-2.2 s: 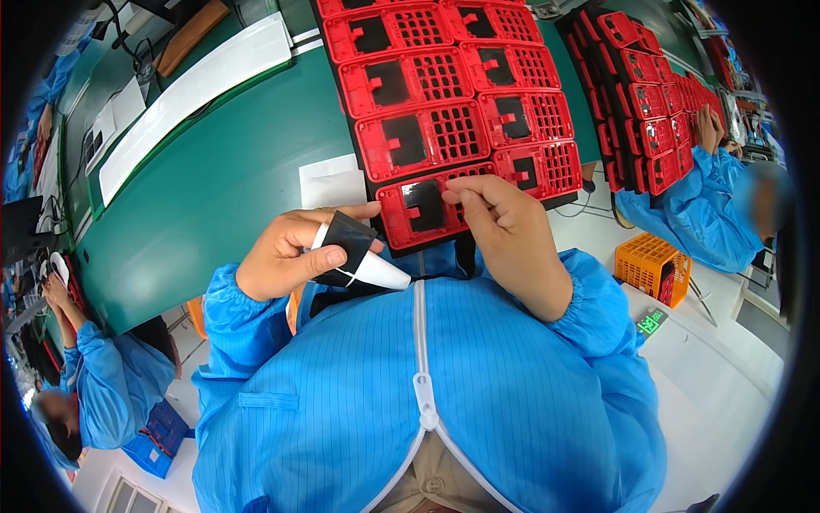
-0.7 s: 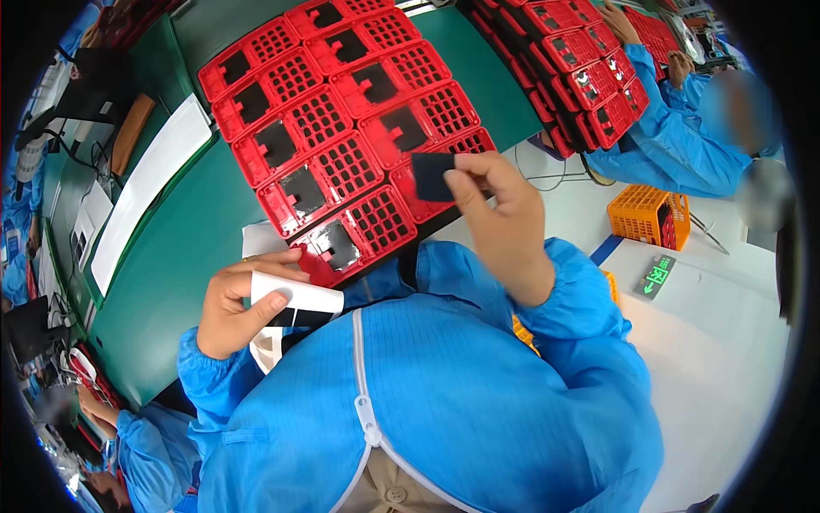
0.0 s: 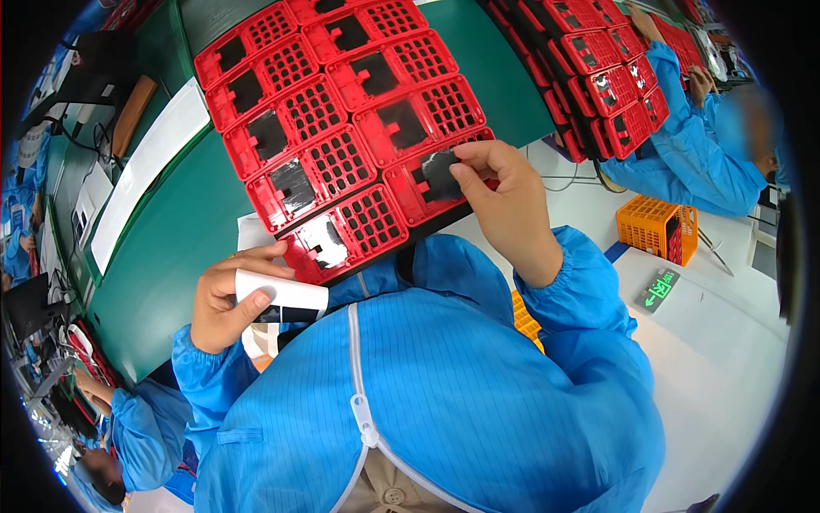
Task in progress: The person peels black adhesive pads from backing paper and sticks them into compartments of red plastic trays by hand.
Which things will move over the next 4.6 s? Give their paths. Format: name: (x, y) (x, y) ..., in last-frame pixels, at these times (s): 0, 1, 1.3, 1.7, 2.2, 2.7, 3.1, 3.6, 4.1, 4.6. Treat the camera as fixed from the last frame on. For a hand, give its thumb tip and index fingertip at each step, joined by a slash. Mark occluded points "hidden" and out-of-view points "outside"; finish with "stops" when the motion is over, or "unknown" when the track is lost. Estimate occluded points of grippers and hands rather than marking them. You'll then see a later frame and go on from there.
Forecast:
white backing sheet with black pads: hidden hidden hidden (283, 295) (282, 296) (277, 299) (273, 301) (254, 241) (237, 236) (517, 125)
black tray of red plastic shells: (341, 124) (341, 124) (341, 124) (341, 124) (341, 124) (341, 124) (341, 124) (345, 114) (357, 106) (574, 50)
black adhesive pad: (442, 174) (431, 180) (431, 180) (431, 179) (434, 176) (436, 175) (435, 172) (439, 169) (442, 165) (641, 124)
right hand: (460, 169)/(461, 154) (446, 175)/(448, 162) (452, 174)/(449, 161) (454, 184)/(448, 161) (463, 188)/(448, 163) (470, 186)/(445, 161) (478, 200)/(451, 185) (464, 82)/(467, 71) (457, 51)/(444, 52) (655, 40)/(636, 44)

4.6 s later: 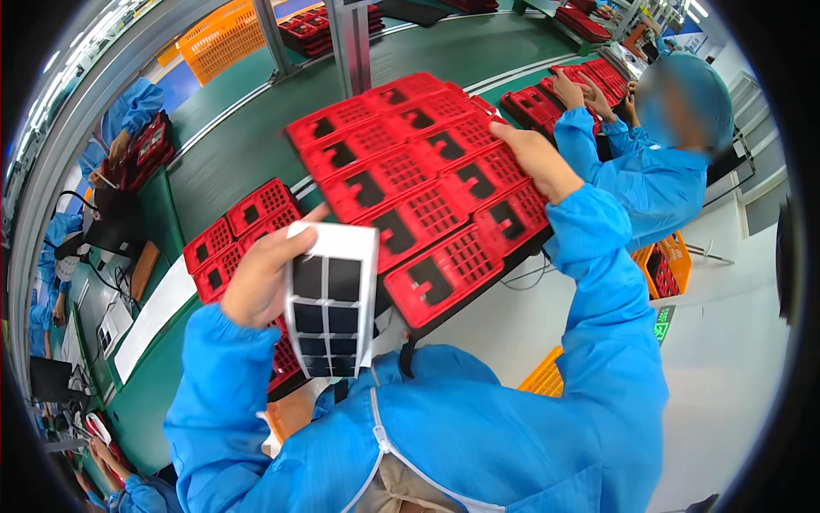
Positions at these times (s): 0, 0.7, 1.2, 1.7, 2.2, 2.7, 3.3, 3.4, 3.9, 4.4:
white backing sheet with black pads: (329, 298) (378, 234) (266, 384) (202, 425) (182, 425) (187, 429) (203, 408) (202, 406) (208, 382) (224, 366)
black tray of red plastic shells: (423, 186) (459, 158) (448, 156) stops
black adhesive pad: (506, 218) (528, 186) hidden hidden hidden hidden hidden hidden hidden hidden
black adhesive pad: hidden hidden hidden hidden hidden hidden hidden (210, 396) (211, 354) (186, 320)
black adhesive pad: hidden hidden hidden hidden hidden hidden hidden (195, 398) (186, 371) (172, 342)
left hand: (312, 228)/(332, 214) (344, 200)/(370, 203) (264, 383)/(262, 360) (205, 427)/(201, 417) (182, 422)/(182, 416) (194, 432)/(191, 425) (215, 418)/(206, 411) (213, 411)/(205, 404) (195, 383)/(198, 369) (173, 355)/(185, 339)
right hand: (493, 124)/(482, 140) (510, 102)/(503, 96) (287, 372)/(274, 364) (205, 423)/(215, 418) (196, 422)/(180, 416) (192, 431)/(181, 425) (214, 412)/(200, 402) (210, 401)/(187, 391) (209, 363)/(226, 366) (192, 340)/(210, 337)

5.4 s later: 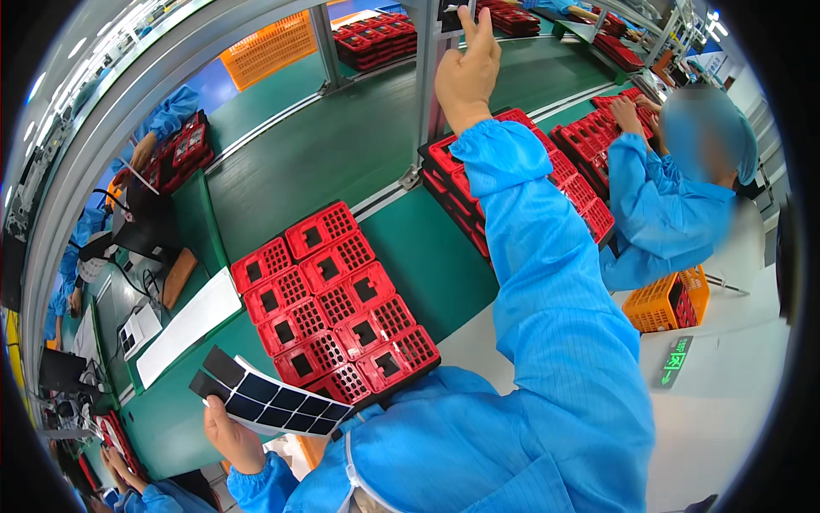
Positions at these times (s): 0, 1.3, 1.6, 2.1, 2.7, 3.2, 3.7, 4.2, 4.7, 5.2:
white backing sheet with black pads: (277, 400) (263, 390) (249, 373) (259, 354) (258, 354) (257, 353) (257, 355) (257, 355) (256, 349) (254, 340)
black adhesive pad: (454, 15) (251, 361) (255, 268) (268, 262) (270, 262) (268, 265) (267, 266) (267, 265) (254, 270) (254, 270)
black adhesive pad: (217, 374) (217, 360) (209, 336) (225, 311) (225, 312) (224, 312) (224, 313) (223, 313) (222, 301) (290, 235)
left hand: (209, 401)/(224, 385) (238, 362)/(253, 362) (219, 333)/(236, 328) (242, 309)/(256, 310) (244, 311)/(256, 313) (242, 312)/(256, 315) (243, 312)/(256, 316) (242, 311)/(255, 317) (233, 305)/(249, 304) (236, 296)/(250, 297)
right hand: (455, 48)/(482, 10) (265, 367)/(259, 361) (257, 266)/(263, 263) (268, 253)/(275, 243) (269, 252)/(274, 242) (267, 258)/(271, 248) (270, 261)/(271, 248) (280, 251)/(270, 250) (249, 299)/(250, 296) (307, 227)/(313, 225)

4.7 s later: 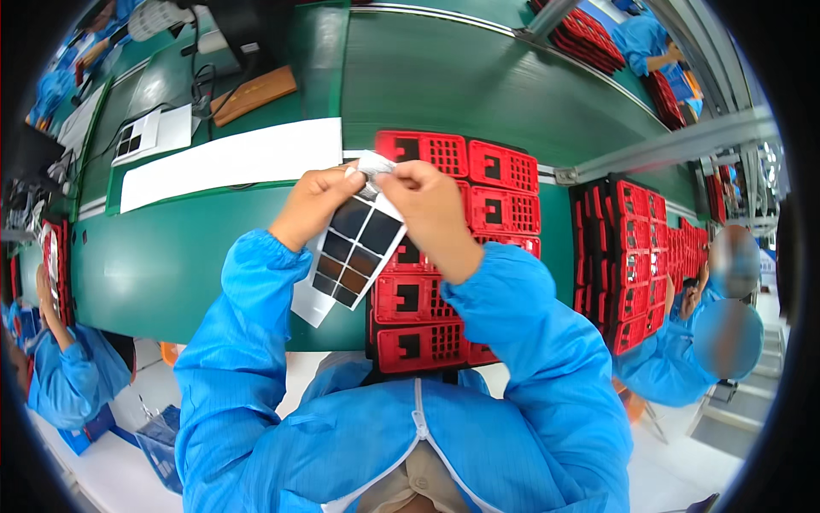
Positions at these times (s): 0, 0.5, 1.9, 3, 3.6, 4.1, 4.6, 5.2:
white backing sheet with black pads: (352, 249) (348, 234) (348, 228) (344, 231) (330, 289) (316, 331) (318, 325) (321, 346)
black adhesive pad: (374, 171) (496, 156) (490, 164) (487, 165) (486, 173) stops
black adhesive pad: hidden hidden hidden hidden (356, 281) (341, 325) (343, 324) (347, 355)
black adhesive pad: hidden hidden hidden hidden (304, 287) (293, 332) (294, 321) (301, 337)
left hand: (359, 177)/(374, 188) (361, 167)/(370, 177) (365, 166)/(375, 176) (359, 170)/(367, 174) (301, 285)/(319, 258) (298, 331)/(308, 316) (289, 316)/(304, 298) (300, 341)/(315, 321)
right hand: (383, 183)/(382, 179) (501, 156)/(501, 157) (496, 156)/(498, 154) (509, 180)/(497, 173) (360, 290)/(369, 275) (332, 336)/(335, 315) (367, 320)/(346, 306) (360, 333)/(349, 340)

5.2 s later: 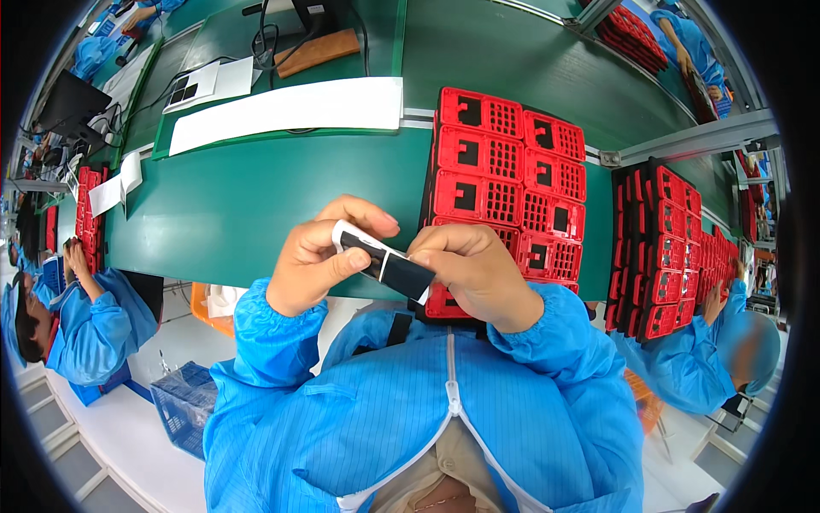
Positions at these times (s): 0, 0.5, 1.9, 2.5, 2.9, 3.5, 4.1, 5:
white backing sheet with black pads: (383, 263) (380, 262) (384, 256) (391, 253) (393, 262) (385, 275) (402, 263) (399, 236)
black adhesive pad: (407, 274) (406, 258) hidden hidden hidden (417, 261) (428, 230) (475, 151)
black adhesive pad: (364, 251) (362, 251) hidden hidden hidden (368, 253) (377, 228) (426, 184)
left hand: (365, 250)/(380, 237) (371, 250)/(379, 237) (399, 264)/(394, 251) (403, 264)/(401, 249) (399, 270)/(400, 254) (385, 263)/(377, 247) (385, 246)/(391, 238) (425, 184)/(408, 196)
right hand: (422, 255)/(411, 261) (428, 244)/(427, 245) (420, 261)/(425, 247) (422, 261)/(422, 251) (423, 262)/(425, 247) (415, 285)/(428, 226) (437, 236)/(432, 245) (485, 147)/(494, 143)

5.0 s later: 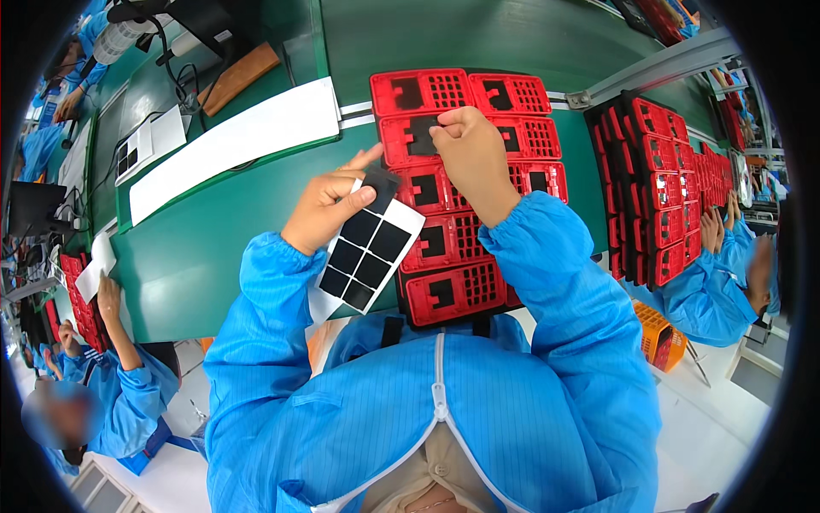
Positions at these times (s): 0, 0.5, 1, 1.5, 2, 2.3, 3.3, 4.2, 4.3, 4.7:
white backing sheet with black pads: (364, 253) (366, 255) (367, 254) (364, 241) (362, 245) (360, 233) (359, 234) (334, 265) (327, 276) (309, 346)
black adhesive pad: (378, 189) (380, 190) (382, 190) (363, 177) (359, 198) (528, 134) (504, 138) (507, 144) stops
left hand: (376, 190)/(363, 206) (380, 191)/(370, 205) (380, 191)/(375, 204) (358, 183)/(372, 185) (346, 162)/(367, 176) (376, 177)/(385, 183) (372, 180)/(377, 184) (290, 213)/(317, 212) (266, 236)/(301, 221) (306, 385)/(280, 309)
right hand: (434, 128)/(444, 120) (428, 128)/(436, 122) (437, 135)/(437, 133) (443, 145)/(434, 133) (391, 203)/(398, 194) (540, 134)/(543, 130) (523, 135)/(522, 132) (380, 281)/(392, 217) (361, 286)/(380, 226) (335, 311)/(334, 303)

